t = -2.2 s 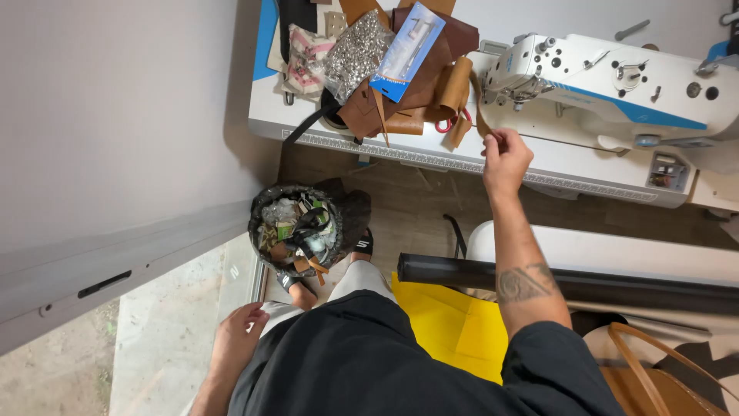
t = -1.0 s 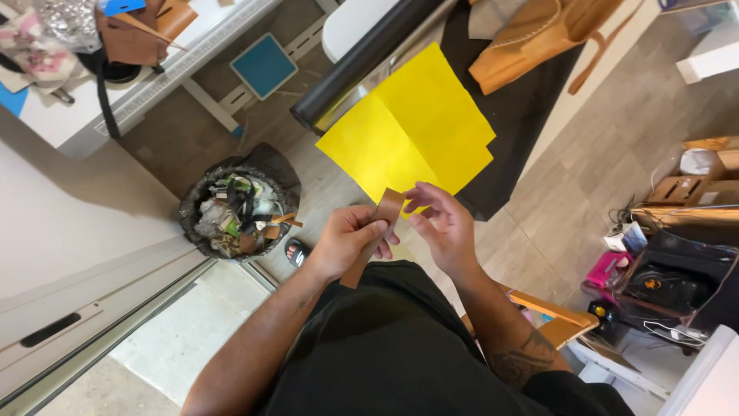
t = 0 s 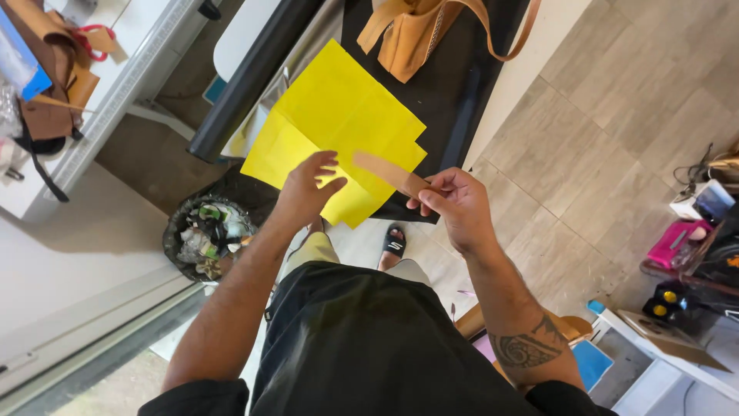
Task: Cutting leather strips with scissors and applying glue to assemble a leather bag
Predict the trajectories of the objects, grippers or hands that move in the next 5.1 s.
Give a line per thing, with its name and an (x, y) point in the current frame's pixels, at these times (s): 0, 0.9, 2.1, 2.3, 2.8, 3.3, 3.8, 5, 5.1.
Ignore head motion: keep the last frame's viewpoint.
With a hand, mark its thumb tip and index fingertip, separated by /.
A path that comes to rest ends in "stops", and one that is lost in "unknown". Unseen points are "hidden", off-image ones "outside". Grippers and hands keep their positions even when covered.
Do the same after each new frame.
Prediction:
tan leather strip: (395, 176) (372, 61) (374, 44) (374, 45) (372, 44) (366, 43) (369, 45) (374, 50) (374, 50)
left hand: (345, 184)/(334, 155) (371, 56)/(378, 48) (370, 39)/(377, 21) (368, 42)/(375, 32) (365, 33)/(377, 20) (369, 34)/(376, 18) (371, 35)/(376, 22) (369, 35)/(372, 27) (370, 40)/(370, 26)
right hand: (419, 195)/(429, 187) (361, 65)/(363, 70) (364, 49)/(381, 49) (359, 46)/(371, 45) (364, 44)/(373, 43) (379, 40)/(384, 38) (386, 28)/(384, 30) (380, 51)/(384, 50) (379, 50)/(383, 51)

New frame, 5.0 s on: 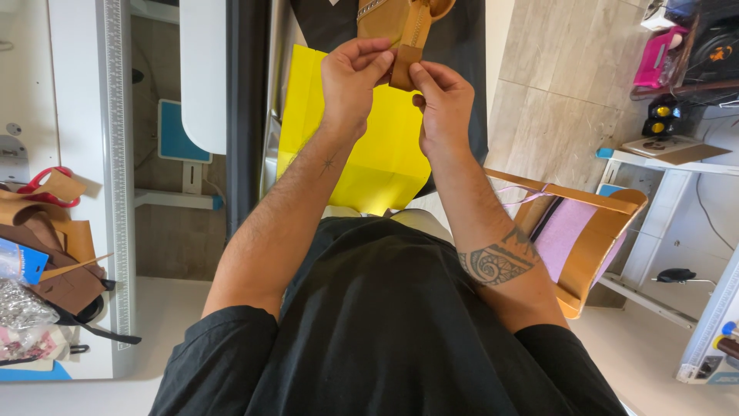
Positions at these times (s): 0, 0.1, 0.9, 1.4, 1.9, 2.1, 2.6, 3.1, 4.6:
tan leather strip: (404, 67) (404, 68) (400, 68) (399, 69) (403, 69) (405, 70) (405, 70) (405, 73) (398, 91)
left hand: (392, 55)/(390, 43) (396, 59)/(388, 43) (395, 56)/(389, 45) (396, 55)/(390, 45) (396, 61)/(390, 55) (397, 59)/(391, 53) (397, 60)/(391, 54) (398, 62)/(392, 56) (394, 81)/(386, 70)
right hand: (414, 67)/(414, 62) (413, 67)/(413, 63) (417, 59)/(411, 47) (410, 59)/(415, 60) (403, 80)/(402, 75) (408, 80)/(403, 73) (414, 77)/(421, 74) (412, 76)/(422, 73) (418, 42)/(435, 20)

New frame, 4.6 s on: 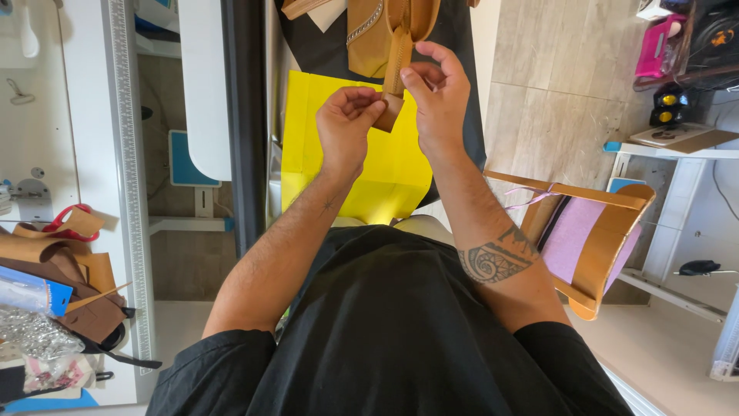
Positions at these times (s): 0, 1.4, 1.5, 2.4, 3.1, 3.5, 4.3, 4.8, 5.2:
tan leather strip: (388, 112) (422, 158) (426, 160) (498, 172) (629, 125) (640, 74) outside outside outside
left hand: (384, 104)/(376, 94) (389, 179)/(381, 160) (391, 178)/(388, 163) (472, 190)/(467, 179) (624, 154)/(609, 143) (626, 97)/(617, 94) outside outside outside
right hand: (403, 67)/(417, 45) (402, 164)/(413, 152) (415, 164)/(426, 158) (493, 175)/(501, 173) (602, 143)/(611, 129) (623, 95)/(632, 81) outside outside outside

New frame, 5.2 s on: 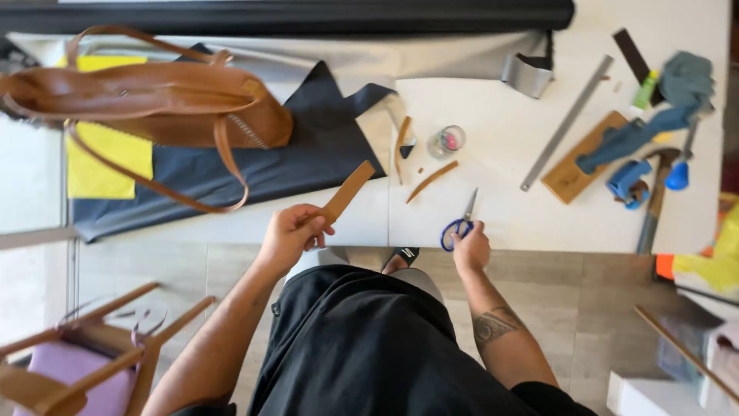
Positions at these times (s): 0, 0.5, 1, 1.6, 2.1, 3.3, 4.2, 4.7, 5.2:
tan leather strip: (344, 194) (356, 213) (354, 177) (350, 177) (336, 189) (351, 207) (338, 208) (327, 226) (377, 226)
blue-handled scissors: (463, 224) (463, 227) (393, 243) (378, 226) (367, 239) (364, 252) (363, 262) (375, 260) (414, 208)
left hand: (324, 220)/(330, 217) (352, 217)/(362, 214) (347, 182)/(358, 172) (331, 187)/(339, 183) (332, 198)/(338, 194) (336, 211)/(345, 213) (326, 223)/(317, 237) (320, 221)/(324, 229) (338, 263)/(341, 268)
right hand: (453, 234)/(473, 225) (462, 237)/(465, 221) (395, 283)/(377, 236) (386, 260)/(363, 222) (377, 278)/(353, 234) (353, 262)/(350, 247) (352, 270)/(350, 261) (359, 284)/(361, 259) (391, 211)/(396, 200)

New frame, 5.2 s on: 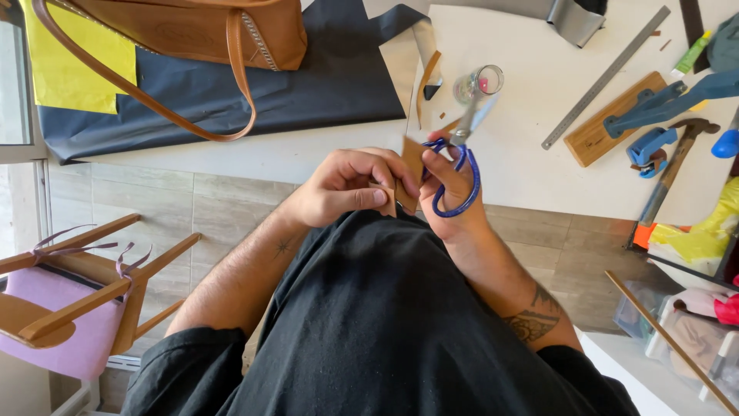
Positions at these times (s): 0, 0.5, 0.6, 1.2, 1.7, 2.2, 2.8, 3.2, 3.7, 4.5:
tan leather strip: (412, 165) (468, 139) (467, 141) (439, 133) (448, 162) (451, 152) (447, 153) (448, 155) (447, 156) (455, 150)
short tan leather piece: (387, 200) (384, 150) (382, 148) (402, 179) hidden hidden hidden hidden hidden (406, 155)
blue-handled scissors: (460, 148) (521, 151) (518, 153) (478, 162) (497, 154) (504, 144) (499, 143) (502, 144) (500, 145) (498, 164)
left hand: (391, 197)/(392, 203) (376, 154)/(394, 130) (379, 148)/(390, 128) (417, 174)/(421, 156) (414, 179)/(416, 138) (396, 165)/(390, 124) (395, 167)/(387, 130) (397, 168)/(393, 132) (393, 164)/(392, 140) (392, 162)/(391, 141)
right hand: (431, 150)/(436, 138) (475, 149)/(514, 126) (468, 157)/(505, 131) (426, 154)/(467, 134) (438, 158)/(474, 136) (449, 152)/(485, 128) (444, 153)/(482, 129) (444, 155)/(483, 130) (441, 155)/(478, 132) (440, 167)/(477, 139)

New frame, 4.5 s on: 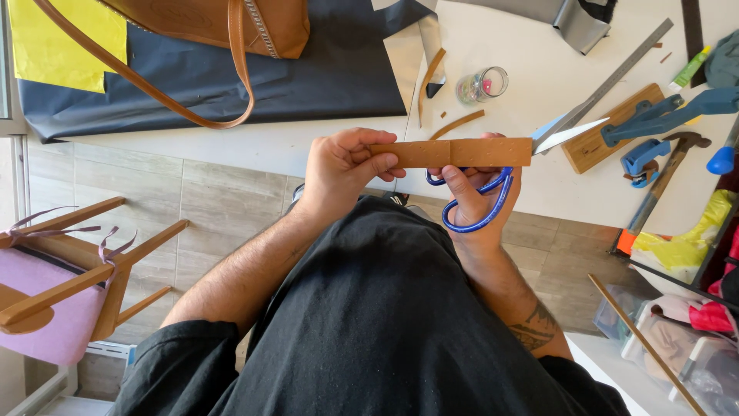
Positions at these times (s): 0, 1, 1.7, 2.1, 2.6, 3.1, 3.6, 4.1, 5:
tan leather strip: (460, 153) (410, 121) (414, 133) (412, 132) (415, 135) (405, 132) (398, 123) (386, 84) (386, 84)
short tan leather piece: (410, 155) hidden hidden hidden hidden hidden hidden (338, 135) (392, 159)
blue-handled scissors: (503, 169) (468, 164) (423, 186) (416, 185) (417, 188) (417, 188) (417, 188) (473, 180) (469, 146)
left hand: (395, 161)/(395, 139) (397, 137)/(399, 147) (394, 145)/(395, 157) (392, 144)/(393, 156) (394, 149)/(395, 161) (396, 151)/(398, 161) (395, 152)/(397, 160) (341, 131)/(346, 143) (394, 145)/(406, 155)
right hand: (444, 169)/(483, 142) (439, 172)/(447, 160) (404, 204)/(392, 177) (398, 193)/(393, 177) (399, 194)/(398, 183) (398, 198)/(400, 193) (398, 190)/(399, 190) (459, 184)/(487, 174) (606, 44)/(635, 42)

